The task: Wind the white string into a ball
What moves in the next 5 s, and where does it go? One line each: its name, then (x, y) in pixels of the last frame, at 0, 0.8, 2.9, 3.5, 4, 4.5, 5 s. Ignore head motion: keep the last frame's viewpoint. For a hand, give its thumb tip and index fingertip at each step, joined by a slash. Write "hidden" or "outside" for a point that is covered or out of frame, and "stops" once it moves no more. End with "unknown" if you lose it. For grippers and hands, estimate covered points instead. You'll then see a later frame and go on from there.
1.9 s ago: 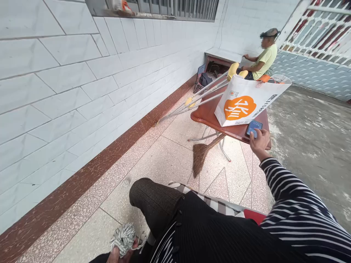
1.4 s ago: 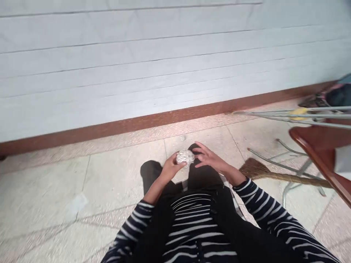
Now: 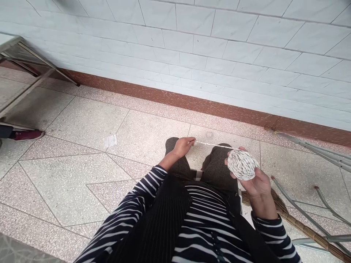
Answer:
ball of white string: (242, 164) (214, 153) hidden (204, 168) (207, 168) (220, 144) (260, 125)
left hand: (193, 142)/(196, 144) (199, 159)/(198, 165) unknown
right hand: (255, 166)/(240, 146) (218, 152)/(215, 147) unknown

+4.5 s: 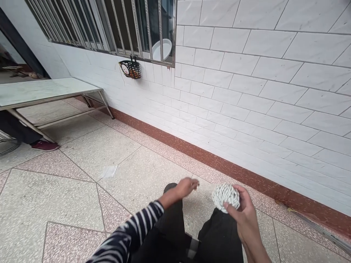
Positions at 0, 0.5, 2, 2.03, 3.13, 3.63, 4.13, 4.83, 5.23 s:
ball of white string: (226, 197) (258, 182) (216, 224) (217, 224) (203, 233) (224, 212) (215, 206) (218, 218) (228, 215)
left hand: (198, 183)/(196, 191) (210, 142)/(207, 147) (208, 214)/(207, 221) (208, 215)/(206, 223) (201, 214)/(199, 218) (199, 212)/(198, 218) (205, 214)/(203, 217) (216, 203)/(215, 205) (213, 193)/(212, 196)
right hand: (224, 201)/(232, 187) (255, 189)/(272, 177) (224, 230)/(219, 207) (225, 230)/(220, 207) (210, 239)/(205, 221) (230, 218)/(229, 203) (212, 208)/(220, 200) (227, 223)/(224, 209) (236, 220)/(233, 205)

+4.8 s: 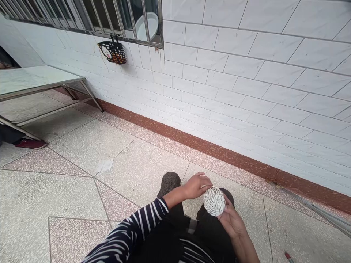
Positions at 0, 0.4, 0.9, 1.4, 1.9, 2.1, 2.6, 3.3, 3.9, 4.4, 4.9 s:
ball of white string: (214, 202) (223, 198) (232, 187) (231, 172) (205, 198) (204, 204) (210, 199) (217, 188) (217, 186) (226, 180) (229, 176)
left hand: (212, 188)/(211, 190) (209, 180)/(208, 183) (205, 176)/(204, 180) (203, 186)/(201, 190) (203, 190)/(201, 192) (203, 188)/(202, 190) (205, 182)/(206, 183) (206, 180)/(208, 182) (203, 177)/(205, 180) (204, 190)/(204, 193) (205, 203)/(201, 210)
right hand: (223, 205)/(220, 193) (230, 202)/(228, 189) (241, 194)/(235, 170) (226, 174)/(240, 166) (205, 196)/(205, 191) (207, 203)/(203, 196) (217, 202)/(215, 189) (221, 194)/(222, 178) (221, 192)/(223, 177) (227, 185)/(233, 173) (227, 179)/(237, 171)

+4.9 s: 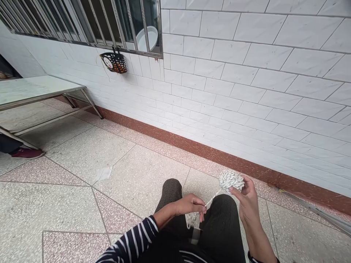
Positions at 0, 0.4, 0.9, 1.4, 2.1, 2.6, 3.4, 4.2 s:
ball of white string: (231, 181) (232, 180) (237, 179) (237, 175) (237, 169) (227, 170) (218, 196) (236, 173)
left hand: (209, 210)/(205, 217) (208, 208)/(208, 214) (205, 206)/(202, 215) (199, 201)/(195, 209) (214, 199)/(218, 194) (215, 205)/(210, 213) (211, 192)/(211, 198) (212, 201)/(211, 207)
right hand: (230, 185)/(240, 176) (231, 184)/(240, 175) (235, 184)/(246, 175) (231, 178)/(246, 172) (232, 178)/(248, 163) (222, 173)/(236, 166) (224, 204)/(223, 184) (229, 177)/(242, 165)

